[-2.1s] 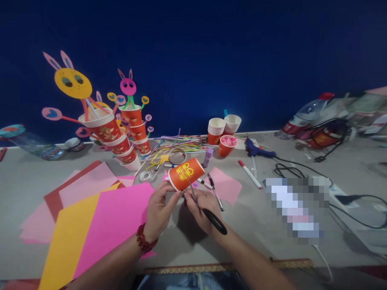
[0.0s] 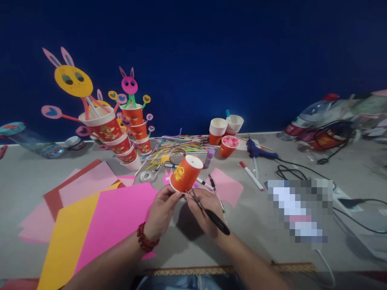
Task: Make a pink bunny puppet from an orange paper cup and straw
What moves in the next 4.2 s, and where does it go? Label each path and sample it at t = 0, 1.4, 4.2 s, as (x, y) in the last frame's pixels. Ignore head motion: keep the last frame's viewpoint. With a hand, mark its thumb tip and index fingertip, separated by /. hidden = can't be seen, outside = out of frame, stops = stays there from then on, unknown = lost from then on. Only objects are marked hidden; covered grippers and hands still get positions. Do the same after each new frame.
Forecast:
orange paper cup: (186, 175) (175, 184) (172, 189)
left hand: (181, 192)/(179, 191) (181, 201)/(175, 172) (182, 199)/(176, 185)
right hand: (190, 195)/(189, 205) (186, 200)/(190, 213) (189, 199)/(189, 215)

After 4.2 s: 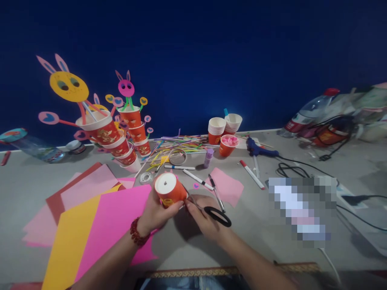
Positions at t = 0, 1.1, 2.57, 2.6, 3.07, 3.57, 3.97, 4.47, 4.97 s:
black-handled scissors: (203, 209) (207, 221) (202, 218) (202, 218) (202, 219) (202, 209) (205, 213) (206, 207) (206, 205)
left hand: (181, 200)/(174, 187) (175, 192)/(174, 181) (180, 193)/(174, 180) (180, 193)/(174, 180) (181, 197)/(174, 181) (181, 199)/(174, 183) (175, 200)/(177, 183) (182, 206)/(174, 182) (179, 204)/(168, 185)
right hand: (187, 200)/(188, 216) (190, 211)/(195, 223) (188, 208)/(189, 217) (188, 208)/(189, 217) (189, 209)/(189, 220) (185, 203)/(191, 222) (188, 202)/(189, 220) (189, 197)/(187, 216) (190, 194)/(189, 214)

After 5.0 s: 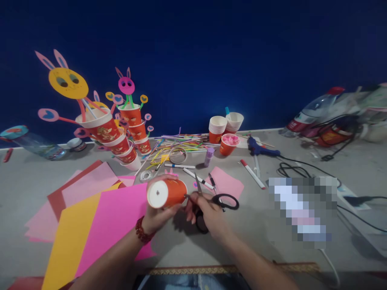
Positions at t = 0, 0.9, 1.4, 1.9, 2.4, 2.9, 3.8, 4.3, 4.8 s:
orange paper cup: (167, 193) (167, 188) (163, 182) (176, 189) (183, 199) (184, 199) (179, 192) (178, 193) (175, 191)
black-handled scissors: (206, 204) (208, 209) (217, 211) (210, 211) (216, 206) (213, 207) (209, 217) stops
left hand: (178, 202)/(168, 183) (171, 200)/(173, 182) (158, 182)/(170, 178) (169, 187)/(167, 169) (183, 217)/(184, 183) (180, 202)/(182, 178) (176, 195)/(178, 196) stops
right hand: (190, 193)/(188, 213) (190, 200)/(188, 218) (198, 197)/(192, 210) (197, 195)/(187, 194) (203, 191)/(191, 191) (198, 192)/(185, 196) (194, 206)/(186, 216) stops

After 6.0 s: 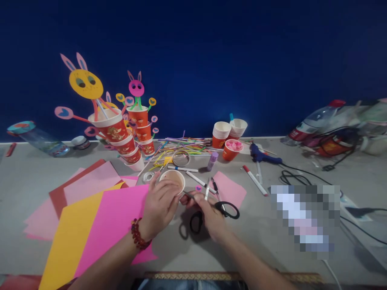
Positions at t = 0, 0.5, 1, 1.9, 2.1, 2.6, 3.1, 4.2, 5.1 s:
orange paper cup: (173, 184) (174, 186) (177, 192) (175, 186) (174, 184) (180, 191) (183, 184) (182, 182) (187, 177)
black-handled scissors: (207, 207) (207, 210) (208, 216) (208, 208) (207, 203) (208, 213) (208, 214) stops
right hand: (198, 193)/(190, 210) (194, 198)/(187, 209) (191, 206)/(187, 211) (195, 196)/(189, 210) (198, 192)/(190, 211) (194, 200)/(188, 210) stops

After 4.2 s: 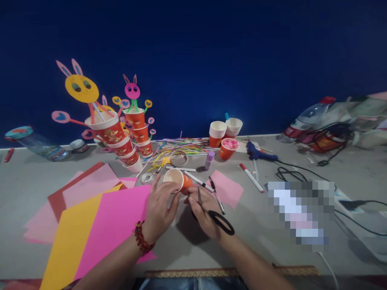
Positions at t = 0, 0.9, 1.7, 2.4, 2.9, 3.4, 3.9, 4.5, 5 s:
orange paper cup: (178, 181) (183, 176) (183, 175) (180, 176) (171, 184) (173, 189) (176, 194) (183, 193) (185, 188)
black-handled scissors: (206, 211) (205, 214) (205, 209) (205, 203) (206, 211) (204, 207) (211, 214) (213, 203) (209, 214)
left hand: (177, 193)/(182, 189) (180, 195)/(182, 198) (178, 192)/(177, 195) (180, 194)/(180, 190) (174, 204)/(170, 175) unknown
right hand: (191, 197)/(184, 205) (192, 199)/(184, 209) (192, 195)/(185, 206) (193, 191)/(185, 207) (191, 202)/(184, 215) (190, 197)/(185, 209) (196, 201)/(193, 210) (199, 192)/(191, 194) (196, 201)/(186, 201)

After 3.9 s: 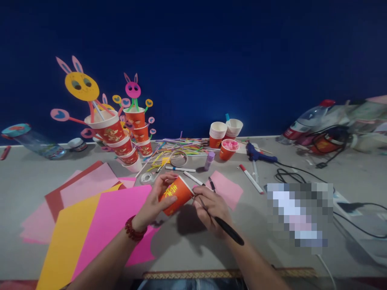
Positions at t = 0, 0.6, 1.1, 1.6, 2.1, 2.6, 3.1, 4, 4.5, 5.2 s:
orange paper cup: (176, 195) (183, 194) (186, 189) (185, 186) (188, 187) (192, 185) (190, 185) (189, 181) stops
black-handled scissors: (212, 215) (213, 204) (210, 215) (208, 214) (205, 213) (204, 214) (201, 216) stops
left hand: (175, 195)/(176, 180) (186, 206)/(177, 180) (182, 198)/(184, 190) (183, 200)/(187, 198) (183, 202)/(185, 201) (183, 199)/(185, 200) (180, 197)/(181, 197) (182, 198)/(182, 203) (181, 198)/(180, 204) (180, 196)/(178, 204)
right hand: (196, 203)/(193, 211) (200, 193)/(191, 195) (196, 202)/(186, 202) (195, 199)/(189, 210) (192, 199)/(189, 213) (192, 199)/(191, 213) (189, 202)/(188, 212) unknown

